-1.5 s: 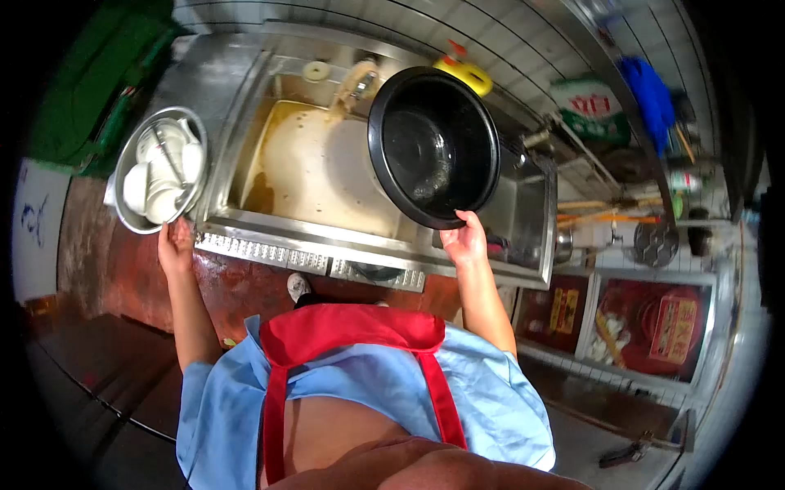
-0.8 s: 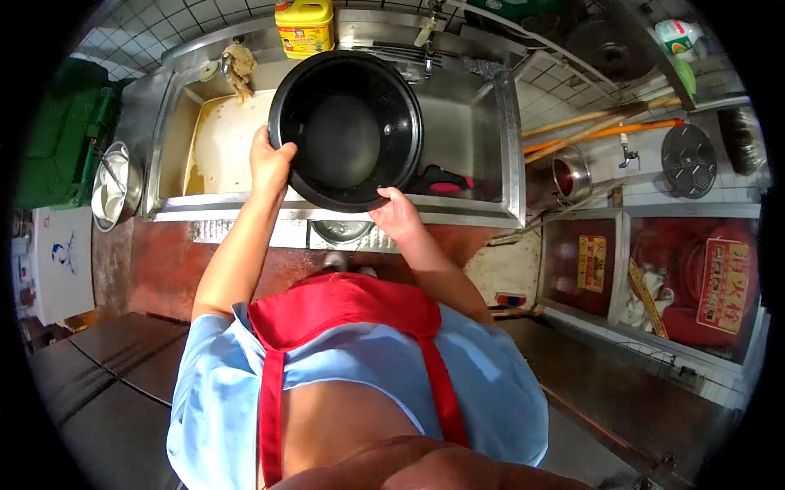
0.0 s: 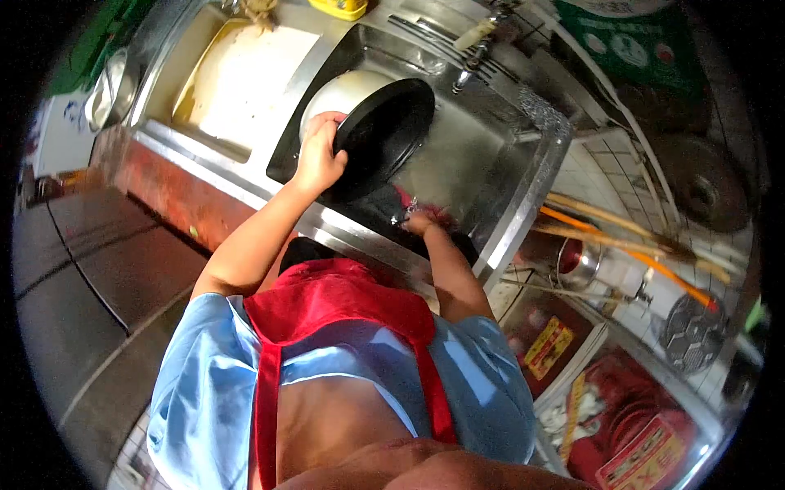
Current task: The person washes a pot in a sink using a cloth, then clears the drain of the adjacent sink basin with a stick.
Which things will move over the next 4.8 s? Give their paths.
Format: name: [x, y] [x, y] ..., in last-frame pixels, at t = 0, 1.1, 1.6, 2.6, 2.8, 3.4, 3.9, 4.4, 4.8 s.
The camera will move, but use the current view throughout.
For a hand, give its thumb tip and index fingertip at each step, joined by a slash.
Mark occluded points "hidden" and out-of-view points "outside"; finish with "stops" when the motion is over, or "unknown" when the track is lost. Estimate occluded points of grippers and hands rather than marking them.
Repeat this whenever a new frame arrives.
rice cooker pot, black inside and silver outside: [367, 132] [403, 138] [402, 150] [407, 161] [394, 155] [396, 158] [391, 156] [397, 162] [398, 169]
pink and black cloth: [417, 208] [417, 141] [411, 115] [402, 123] [412, 147] [394, 138] [352, 173] [403, 163] [440, 158]
left hand: [339, 148]/[339, 132] [357, 137]/[353, 125] [356, 152]/[351, 126] [363, 146]/[360, 125] [349, 148]/[347, 127] [350, 156]/[346, 133] [340, 165]/[333, 144] [349, 167]/[346, 141] [345, 169]/[344, 145]
right hand: [403, 228]/[404, 215] [419, 166]/[420, 157] [426, 116]/[418, 108] [423, 139]/[413, 124] [425, 181]/[423, 170] [388, 144]/[393, 129] [352, 153]/[340, 155] [351, 173]/[346, 170] [407, 161]/[408, 152]

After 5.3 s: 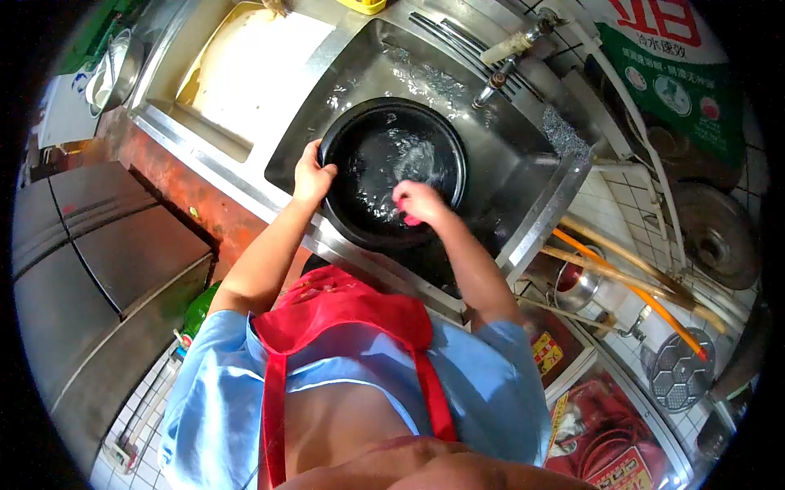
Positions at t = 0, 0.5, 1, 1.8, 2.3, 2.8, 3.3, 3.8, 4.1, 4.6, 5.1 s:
rice cooker pot, black inside and silver outside: [392, 173] [406, 146] [395, 158] [410, 192] [377, 159] [390, 158] [386, 130] [392, 189] [375, 158] [372, 154] [406, 146]
pink and black cloth: [410, 214] [456, 212] [442, 224] [434, 158] [440, 190] [445, 216] [409, 187] [465, 100] [452, 177] [441, 207] [432, 166]
left hand: [332, 167]/[326, 143] [374, 226]/[389, 198] [383, 214]/[398, 191] [372, 204]/[388, 159] [304, 163]/[312, 127] [331, 143]/[331, 126] [341, 144]/[332, 115] [353, 177]/[347, 129] [323, 157]/[319, 112] [330, 128]/[330, 104] [380, 119]/[379, 100]
right hand: [406, 205]/[398, 200] [453, 213]/[461, 200] [456, 209]/[452, 208] [439, 142]/[437, 124] [463, 160]/[443, 143] [461, 209]/[455, 188] [374, 213]/[370, 199] [466, 90]/[456, 78] [465, 164]/[455, 156] [466, 192]/[458, 186] [387, 179]/[402, 158]

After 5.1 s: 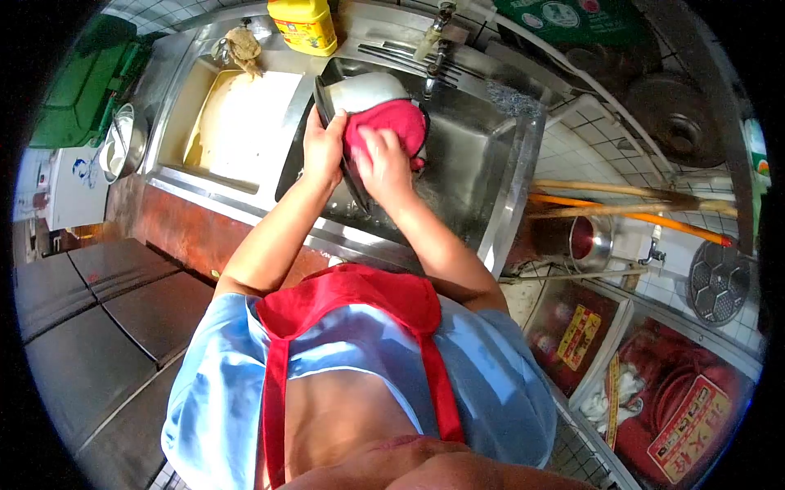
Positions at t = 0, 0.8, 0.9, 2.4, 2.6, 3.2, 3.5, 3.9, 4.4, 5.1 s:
rice cooker pot, black inside and silver outside: [368, 126] [364, 137] [354, 138] [365, 134] [364, 140] [361, 140] [367, 136] [377, 113] [386, 170] [369, 164]
pink and black cloth: [388, 131] [430, 216] [419, 214] hidden [418, 199] [383, 206] [379, 184] [373, 152] [429, 125] [397, 94]
left hand: [344, 111]/[341, 102] [316, 117]/[318, 106] [313, 120]/[313, 107] [281, 121]/[290, 112] [290, 130]/[301, 128] [339, 154]/[326, 141] [350, 156]/[337, 140] [344, 152]/[332, 125] [359, 179]/[346, 157] [336, 173]/[328, 143]
right hand: [360, 149]/[365, 131] [429, 214]/[429, 206] [421, 201]/[417, 195] [440, 107]/[422, 96] [441, 147]/[430, 134] [389, 195]/[395, 194] [372, 200]/[383, 177] [363, 176]/[362, 164] [409, 89]/[405, 91] [399, 103]/[396, 88]

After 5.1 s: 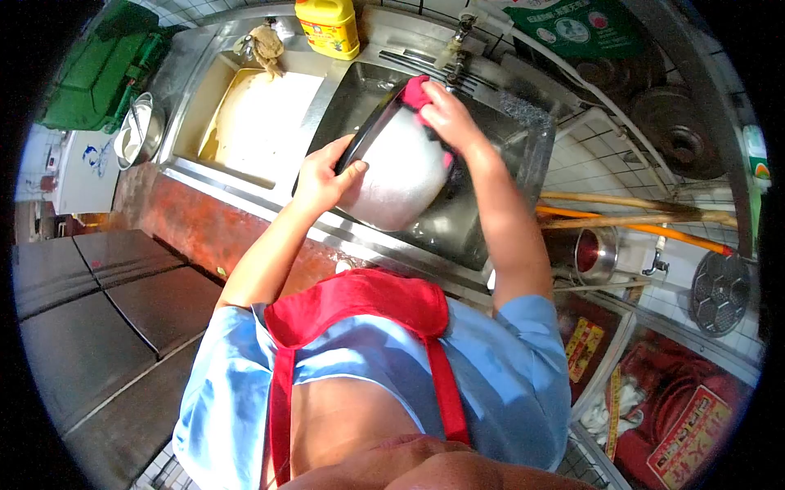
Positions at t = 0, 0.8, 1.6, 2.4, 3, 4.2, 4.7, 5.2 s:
rice cooker pot, black inside and silver outside: [394, 160] [367, 119] [364, 110] [360, 120] [370, 126] [368, 145] [349, 124] [256, 135]
pink and black cloth: [421, 98] [423, 185] [405, 200] [429, 210] [415, 197] [427, 95] [449, 177] [454, 174]
left hand: [362, 166]/[355, 138] [311, 110]/[313, 102] [325, 117]/[323, 109] [314, 113]/[316, 106] [309, 126]/[318, 122] [306, 145]/[314, 139] [263, 138]/[271, 126] [197, 169]/[190, 148]
right hand: [423, 107]/[420, 92] [431, 144]/[410, 142] [437, 166]/[389, 172] [434, 201]/[430, 193] [416, 195]/[418, 190] [426, 100]/[432, 88] [466, 153]/[447, 138] [467, 155]/[455, 152]

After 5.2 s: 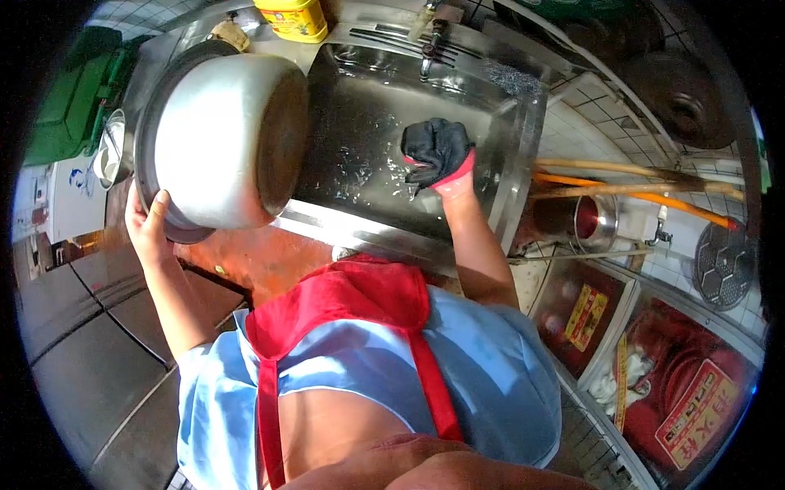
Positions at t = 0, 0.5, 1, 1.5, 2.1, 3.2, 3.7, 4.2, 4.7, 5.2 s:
rice cooker pot, black inside and silver outside: [221, 141] [237, 167] [245, 189] [241, 191] [241, 193] [247, 187] [175, 245] [175, 323] [175, 318] [150, 296]
pink and black cloth: [438, 153] [447, 178] [433, 197] [439, 139] outside stops
black chopsticks: hidden hidden hidden hidden hidden [422, 78] [354, 143] [226, 171] [224, 149] [220, 124]
left hand: [162, 192]/[153, 170] [209, 229]/[207, 208] [251, 264]/[252, 249] [249, 273]/[229, 248] [218, 269]/[196, 259] [225, 246]/[234, 244] [184, 301]/[187, 291] [194, 352]/[195, 350] [193, 347]/[196, 344] [167, 326]/[170, 327]
right hand: [450, 132]/[436, 131] [441, 176]/[444, 171] [433, 186]/[438, 185] [439, 118]/[435, 115] outside [439, 99]/[444, 98] [373, 198]/[370, 191] [251, 201]/[250, 198] [230, 147]/[239, 142] [222, 120]/[230, 118]

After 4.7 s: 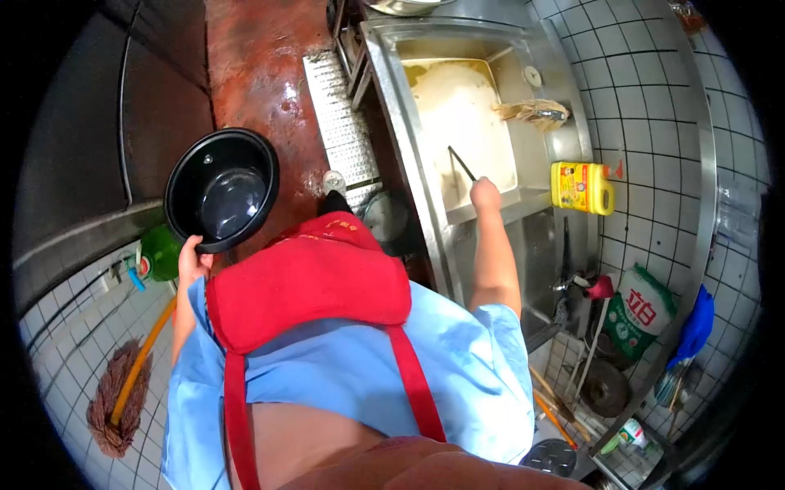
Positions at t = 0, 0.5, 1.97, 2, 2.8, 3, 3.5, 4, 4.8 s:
rice cooker pot, black inside and silver outside: [222, 190] [230, 133] [231, 109] stops
black chopsticks: [465, 168] [465, 129] [476, 138] [472, 138] [474, 138] [474, 138] [464, 138] [470, 129] [469, 138]
left hand: [200, 237]/[204, 235] [204, 188]/[203, 192] [200, 167]/[200, 167] [200, 168]/[199, 168] [199, 171]/[198, 170] [200, 169]/[200, 169] [198, 168]/[197, 169] [193, 172]/[192, 172] [195, 164]/[194, 165]
right hand: [477, 183]/[479, 186] [475, 135]/[475, 139] [482, 137]/[482, 140] [482, 137]/[482, 140] [480, 139]/[481, 142] [482, 140]/[483, 142] [475, 141]/[475, 142] [479, 132]/[480, 133] [484, 132]/[483, 136]

